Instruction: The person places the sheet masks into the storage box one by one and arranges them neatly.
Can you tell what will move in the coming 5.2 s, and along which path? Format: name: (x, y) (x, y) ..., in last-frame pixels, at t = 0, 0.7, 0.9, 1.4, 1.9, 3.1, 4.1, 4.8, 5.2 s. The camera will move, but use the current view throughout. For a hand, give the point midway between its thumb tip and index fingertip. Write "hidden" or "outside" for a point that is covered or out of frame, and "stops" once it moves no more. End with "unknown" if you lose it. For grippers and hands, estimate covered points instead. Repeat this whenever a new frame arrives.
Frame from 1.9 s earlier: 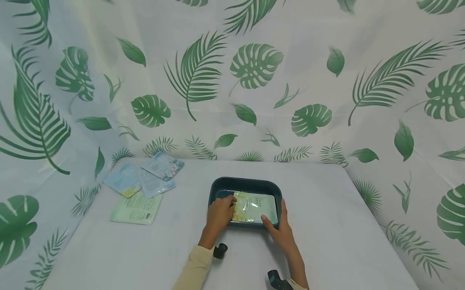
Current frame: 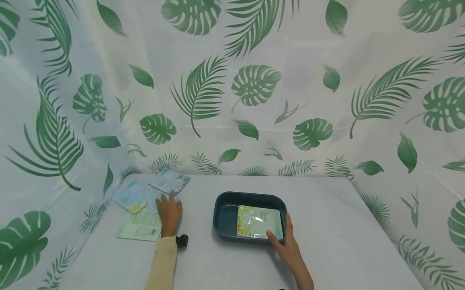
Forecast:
blue floral sheet mask packet: (170, 181) (170, 181) (170, 181) (170, 181) (180, 183) (162, 198) (181, 191) (187, 192) (205, 202)
pale blue sheet mask packet with printed text: (157, 197) (157, 197) (156, 195) (165, 185) (168, 184) (159, 189) (161, 196) stops
left hand: (184, 197) (184, 196) (185, 196) (175, 194) (176, 197) (152, 196) (178, 188) (187, 190) (203, 194)

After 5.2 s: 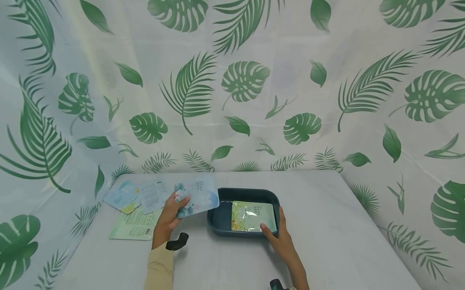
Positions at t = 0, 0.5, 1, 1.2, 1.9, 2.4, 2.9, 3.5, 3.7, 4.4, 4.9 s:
blue floral sheet mask packet: (196, 196) (217, 205) (224, 208) (228, 210) (235, 214) (242, 216) (244, 216) (247, 217) (247, 217) (249, 216) (251, 216)
left hand: (197, 191) (214, 193) (221, 194) (227, 195) (233, 196) (240, 208) stops

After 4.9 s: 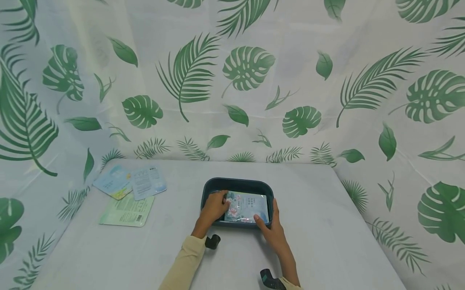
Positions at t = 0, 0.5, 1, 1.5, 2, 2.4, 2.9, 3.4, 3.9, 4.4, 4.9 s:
pale blue sheet mask packet with printed text: (148, 182) (148, 182) (148, 182) (148, 182) (148, 182) (148, 182) (148, 182) (147, 180) (150, 181) (156, 181) (170, 175)
left hand: (236, 196) (236, 198) (234, 198) (235, 199) (235, 198) (234, 191) (191, 184) (161, 188) (157, 190) (159, 183) (167, 175)

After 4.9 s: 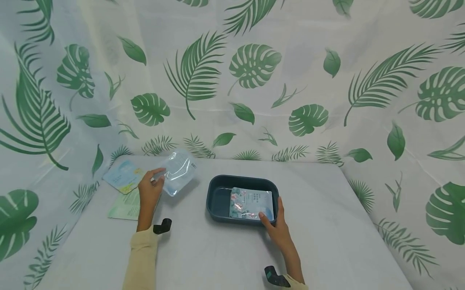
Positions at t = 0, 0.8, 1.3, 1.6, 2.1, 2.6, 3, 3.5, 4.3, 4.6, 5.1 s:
pale blue sheet mask packet with printed text: (177, 172) (235, 191) (247, 197) (249, 200) (250, 203) stops
left hand: (173, 172) (231, 179) (242, 183) (245, 186) (247, 187) (249, 189) (241, 189) (240, 190) (238, 191) (239, 191) (242, 192)

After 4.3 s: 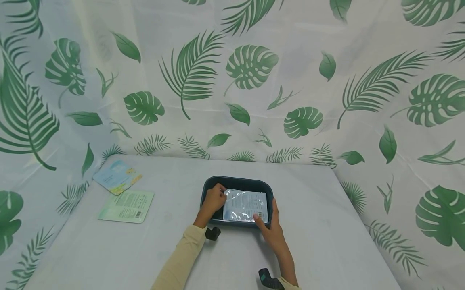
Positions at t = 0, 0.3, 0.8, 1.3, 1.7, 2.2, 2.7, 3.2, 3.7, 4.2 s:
left hand: (233, 192) (234, 193) (237, 193) (237, 189) (238, 189) (240, 185) (188, 177) (130, 197) (130, 205) (125, 204)

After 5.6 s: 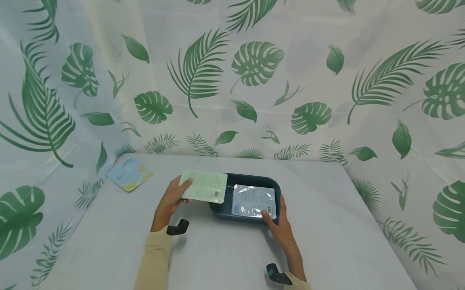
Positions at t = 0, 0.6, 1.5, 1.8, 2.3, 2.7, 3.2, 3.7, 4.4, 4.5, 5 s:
pale green sheet mask packet with printed text: (203, 186) (234, 191) (249, 199) (251, 201) stops
left hand: (201, 177) (233, 180) (239, 188) (240, 191) (242, 196) (243, 198) (243, 196) (240, 193) (240, 194) (241, 194) (228, 178)

